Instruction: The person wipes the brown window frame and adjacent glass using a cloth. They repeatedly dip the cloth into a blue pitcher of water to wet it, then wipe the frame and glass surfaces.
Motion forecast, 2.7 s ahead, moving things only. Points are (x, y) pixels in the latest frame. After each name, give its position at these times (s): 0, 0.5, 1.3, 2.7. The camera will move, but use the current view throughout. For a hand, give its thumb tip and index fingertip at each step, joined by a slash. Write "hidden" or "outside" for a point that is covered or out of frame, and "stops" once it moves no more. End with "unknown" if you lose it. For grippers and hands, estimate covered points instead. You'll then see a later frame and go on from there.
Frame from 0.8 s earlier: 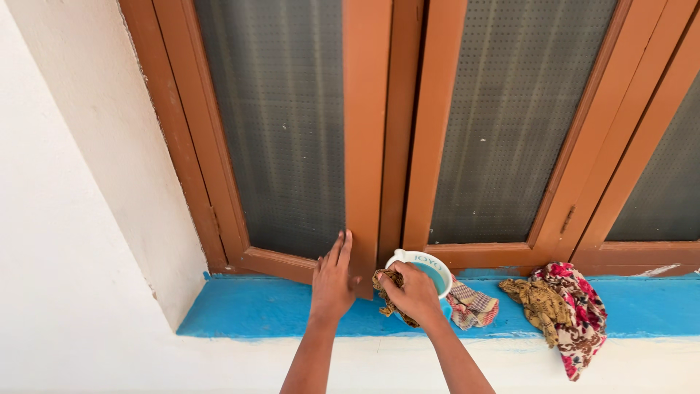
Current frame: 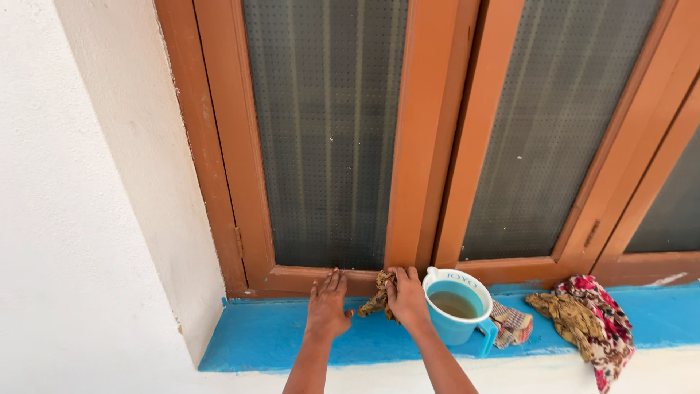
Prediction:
brown patterned wiping cloth: (380, 297) (380, 288) (367, 235) (365, 264)
brown-framed glass window panel: (326, 139) (332, 139) (340, 139) (340, 139)
left hand: (351, 312)/(343, 270) (342, 299)/(343, 269) (357, 244)/(357, 221) (292, 261)/(292, 237)
right hand: (389, 281)/(390, 269) (388, 276)/(393, 263) (379, 244)/(380, 220) (365, 279)/(374, 262)

